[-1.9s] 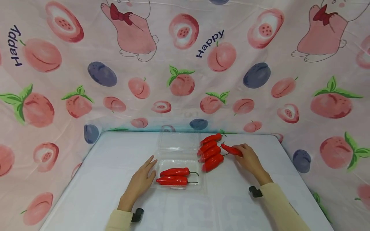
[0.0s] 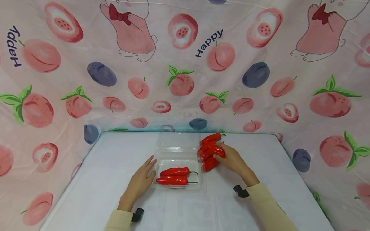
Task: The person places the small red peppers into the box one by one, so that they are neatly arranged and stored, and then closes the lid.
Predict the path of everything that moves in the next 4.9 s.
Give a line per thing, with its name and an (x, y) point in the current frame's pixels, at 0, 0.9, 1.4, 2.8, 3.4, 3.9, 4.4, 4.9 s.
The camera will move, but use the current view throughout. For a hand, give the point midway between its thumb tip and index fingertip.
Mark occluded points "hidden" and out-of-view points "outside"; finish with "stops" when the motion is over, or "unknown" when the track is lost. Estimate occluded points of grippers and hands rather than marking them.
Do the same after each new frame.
small red pepper: (215, 150) (208, 150) (203, 151) (187, 158) (180, 160) (179, 160) (176, 161) (175, 161)
right hand: (216, 150) (210, 150) (205, 152) (190, 159) (184, 161) (182, 161) (180, 160) (179, 161)

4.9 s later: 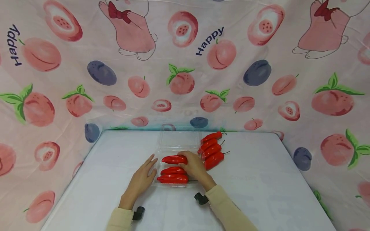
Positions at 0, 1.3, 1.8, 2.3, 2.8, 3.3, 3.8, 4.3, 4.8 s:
right hand: (179, 160) (179, 161) (178, 161) (178, 159) (179, 158) (184, 156) (191, 154) (195, 153) (200, 154)

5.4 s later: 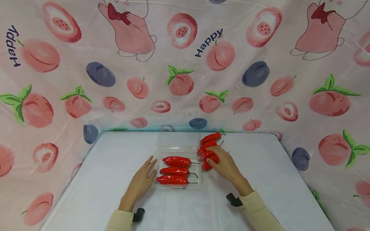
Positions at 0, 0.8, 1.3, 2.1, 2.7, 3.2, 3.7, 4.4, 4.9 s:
small red pepper: (211, 162) (211, 162) (211, 162) (212, 162) (214, 165) (216, 165) (219, 164) (217, 159) (210, 158)
right hand: (207, 154) (213, 157) (214, 159) (214, 161) (216, 163) (218, 164) (221, 162) (219, 159) (213, 157)

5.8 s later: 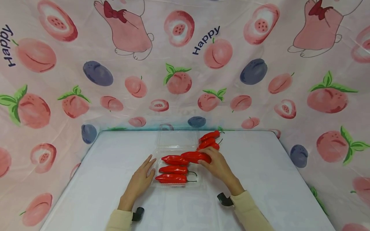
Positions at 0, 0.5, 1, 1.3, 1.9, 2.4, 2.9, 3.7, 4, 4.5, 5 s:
small red pepper: (196, 157) (190, 158) (182, 158) (179, 157) (176, 157) (174, 158) (173, 160) (175, 158) stops
right hand: (199, 157) (193, 157) (186, 157) (183, 157) (180, 157) (178, 157) (177, 159) (178, 158) (179, 156) (182, 152) (188, 151)

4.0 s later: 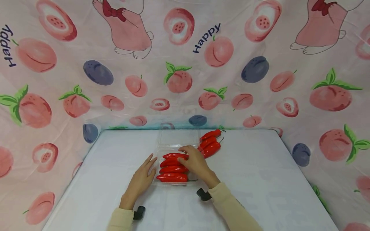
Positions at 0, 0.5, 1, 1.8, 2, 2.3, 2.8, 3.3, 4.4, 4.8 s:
right hand: (179, 155) (182, 151) (189, 150) (204, 150) (208, 150) (211, 150) stops

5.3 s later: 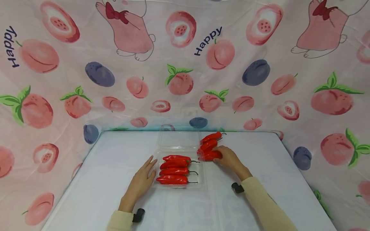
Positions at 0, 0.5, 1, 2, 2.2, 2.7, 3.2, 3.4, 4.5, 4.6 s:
small red pepper: (211, 155) (212, 156) (214, 157) (217, 157) (218, 157) (219, 155) (218, 153) (216, 153) (201, 152) (200, 152)
right hand: (214, 155) (216, 157) (218, 157) (221, 159) (222, 158) (223, 157) (222, 155) (220, 154) (205, 154) (204, 153)

